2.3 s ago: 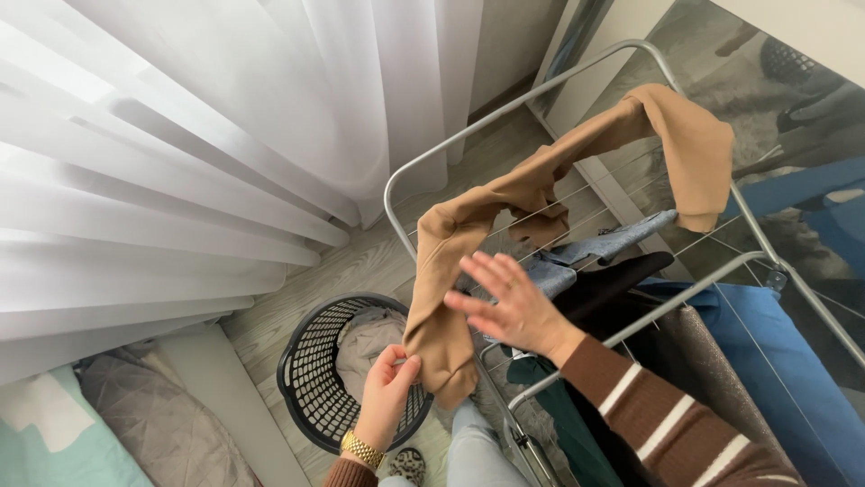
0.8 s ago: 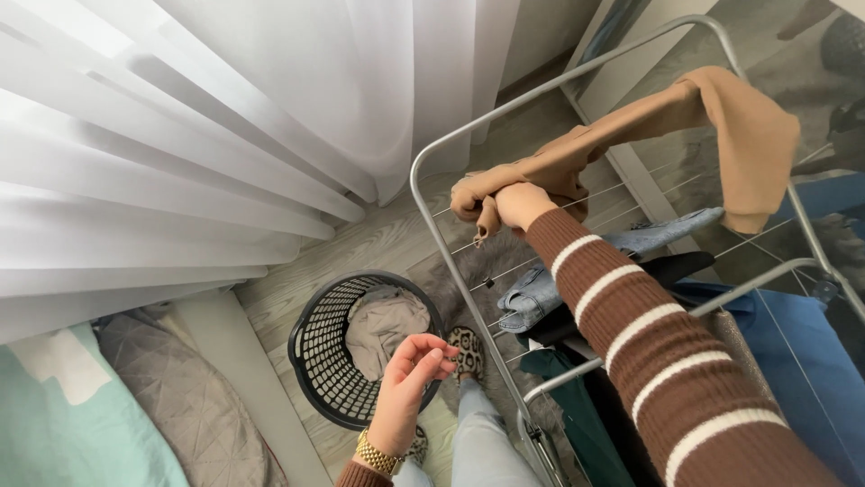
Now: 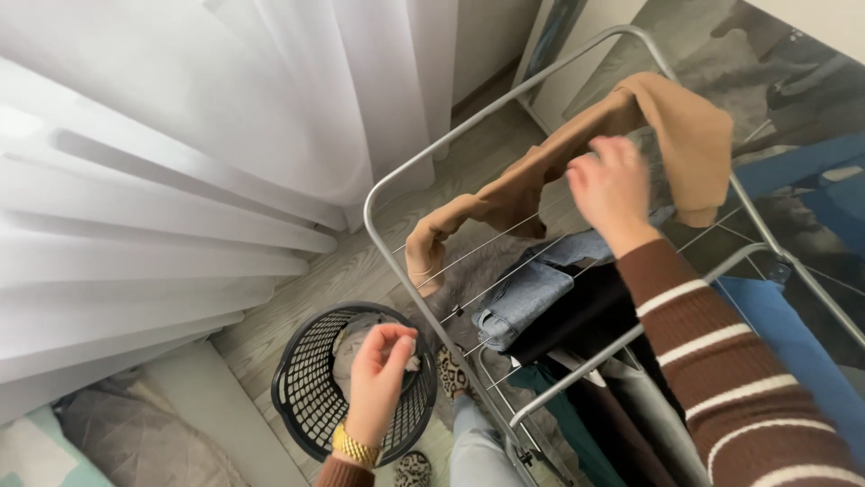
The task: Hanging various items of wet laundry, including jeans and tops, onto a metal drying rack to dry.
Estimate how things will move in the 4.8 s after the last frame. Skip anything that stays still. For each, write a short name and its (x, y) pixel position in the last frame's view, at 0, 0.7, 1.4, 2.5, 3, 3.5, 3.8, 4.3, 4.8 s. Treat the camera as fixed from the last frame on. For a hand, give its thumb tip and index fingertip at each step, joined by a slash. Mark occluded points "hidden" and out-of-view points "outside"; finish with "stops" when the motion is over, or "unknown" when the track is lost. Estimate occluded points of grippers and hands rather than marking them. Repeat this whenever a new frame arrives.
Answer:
tan long-sleeved top: (541, 165) (553, 149) (523, 168) (508, 181) (527, 179) (524, 191) (527, 182) (511, 176) (511, 176)
left hand: (408, 340)/(413, 336) (434, 224)/(410, 213) (436, 206)/(421, 221) (429, 265)/(440, 265) (421, 257)/(432, 262) (410, 266)/(424, 265) (417, 263)/(430, 249) (415, 281)/(426, 267) (368, 366)/(377, 359)
right hand: (576, 164)/(576, 167) (668, 167)/(714, 144) (536, 187)/(564, 196) (617, 87)/(626, 83) (662, 93)/(655, 97) (659, 124)/(647, 110) (672, 114)/(659, 95) (635, 138)/(628, 128) (558, 239)/(549, 226)

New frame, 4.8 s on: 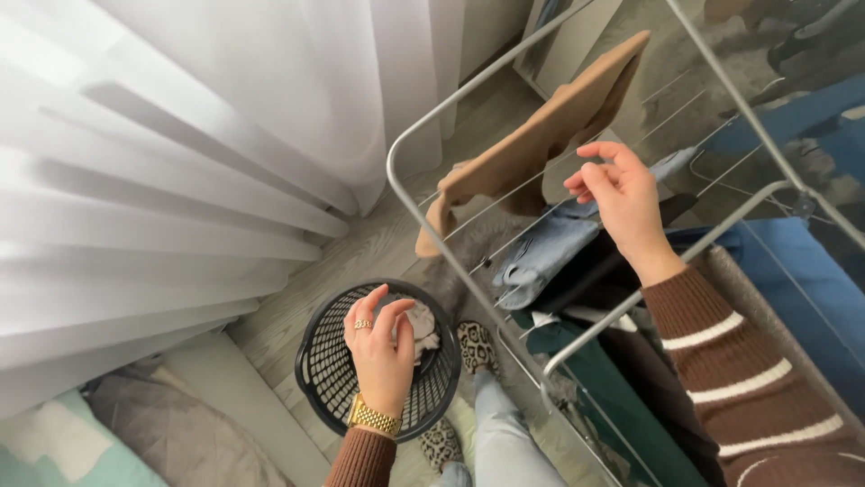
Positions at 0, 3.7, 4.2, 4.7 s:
light beige knit sweater: (422, 326) (375, 366) (372, 469) outside
right hand: (589, 168)/(578, 158) (407, 379)/(400, 372) outside outside

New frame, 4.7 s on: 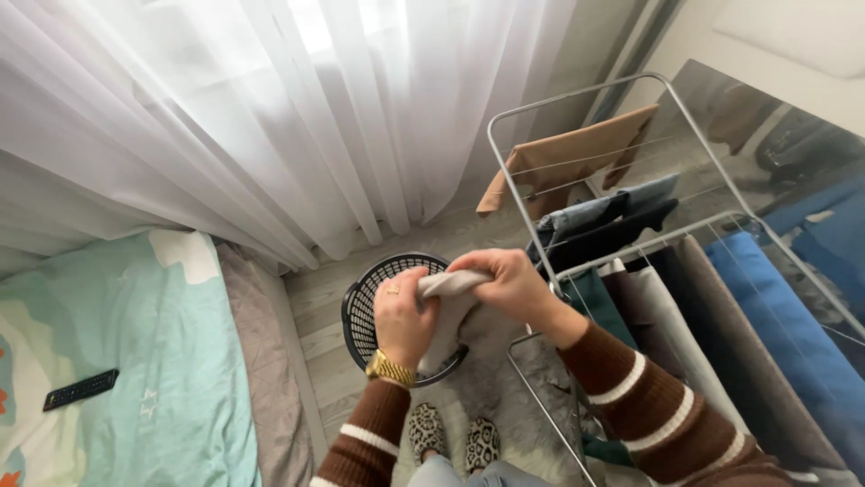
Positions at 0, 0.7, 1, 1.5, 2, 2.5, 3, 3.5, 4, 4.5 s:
light beige knit sweater: (446, 311) (492, 303) (450, 305) (424, 312) (435, 323) (522, 344) (573, 390) (541, 398) (467, 409) (416, 414)
left hand: (436, 293)/(428, 271) (348, 265)/(354, 270) (361, 223)/(361, 230) (440, 258)/(445, 269) (401, 327)/(432, 315) (421, 355)/(425, 339) (382, 288)/(390, 273) (395, 253)/(413, 248) (505, 338)/(500, 329) (528, 421)/(538, 419)
right hand: (473, 291)/(447, 270) (572, 265)/(549, 241) (531, 290)/(523, 271) (430, 317)/(455, 260) (444, 317)/(482, 281) (540, 343)/(575, 323) (684, 406)/(705, 397) (720, 479)/(730, 475) (613, 466)/(634, 478) (477, 398)/(556, 364)

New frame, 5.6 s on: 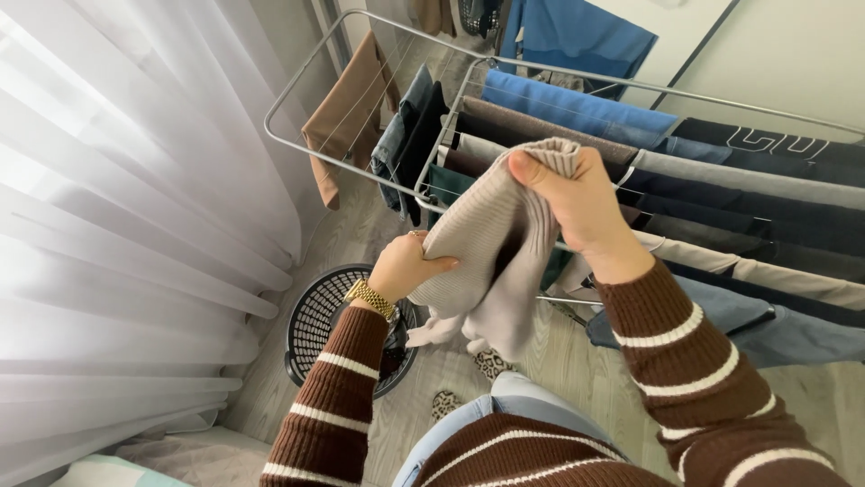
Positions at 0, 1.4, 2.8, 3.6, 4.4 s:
light beige knit sweater: (493, 257) (516, 229) (530, 229) (508, 290) (536, 208)
left hand: (458, 267)/(440, 256) (389, 181)/(394, 187) (400, 198)/(402, 198) (409, 292)/(410, 282) (475, 192)/(468, 172)
right hand: (499, 160)/(499, 164) (688, 179)/(684, 210) (675, 219)/(653, 225) (603, 327)/(586, 293) (593, 231)/(602, 207)

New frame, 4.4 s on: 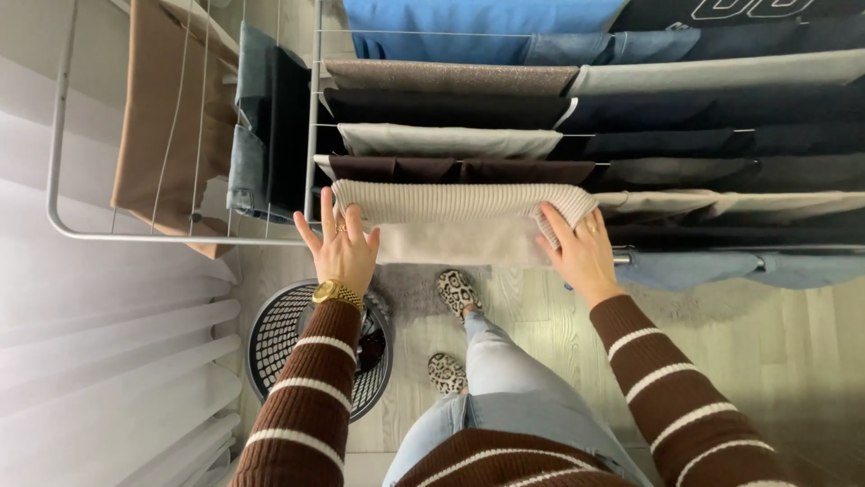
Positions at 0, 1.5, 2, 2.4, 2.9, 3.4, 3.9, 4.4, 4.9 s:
light beige knit sweater: (459, 230) (461, 240) (452, 245) (459, 246) (461, 247) (453, 262) (446, 235) (445, 246) (447, 248)
left hand: (376, 229)/(356, 211) (387, 235)/(372, 217) (373, 233)/(369, 214) (322, 272)/(318, 271) (348, 277)/(348, 269) (315, 274)/(325, 283) (310, 219)/(308, 222) (299, 271)/(281, 261) (358, 292)/(345, 274)
right hand: (537, 235)/(541, 206) (533, 233)/(540, 219) (541, 230)/(552, 218) (578, 270)/(579, 275) (561, 272)/(556, 275) (588, 278)/(592, 297) (579, 221)/(577, 227) (561, 264)/(560, 285) (550, 274)/(575, 273)

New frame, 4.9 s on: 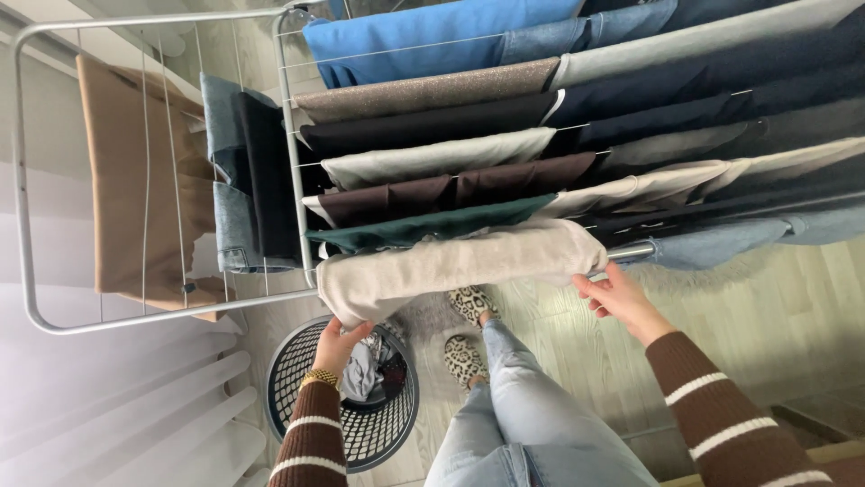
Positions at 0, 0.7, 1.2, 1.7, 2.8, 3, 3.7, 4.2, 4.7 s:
light beige knit sweater: (459, 266) (462, 257) (458, 266) (456, 270) (464, 274) (458, 271) (445, 264) (445, 267) (437, 256)
left hand: (377, 331)/(358, 313) (317, 276)/(302, 271) (322, 337)/(310, 335) (389, 372)/(381, 365) (383, 378)/(376, 370) (383, 377)/(376, 369) (384, 358)/(378, 352) (356, 343)/(332, 337) (365, 316)/(329, 311)
right hand: (574, 276)/(597, 268) (612, 215)/(611, 218) (613, 285)/(613, 295) (559, 298)/(563, 291) (567, 284)/(576, 260) (563, 245)/(578, 259) (549, 253)/(550, 237) (579, 262)/(596, 272) (487, 264)/(461, 261)

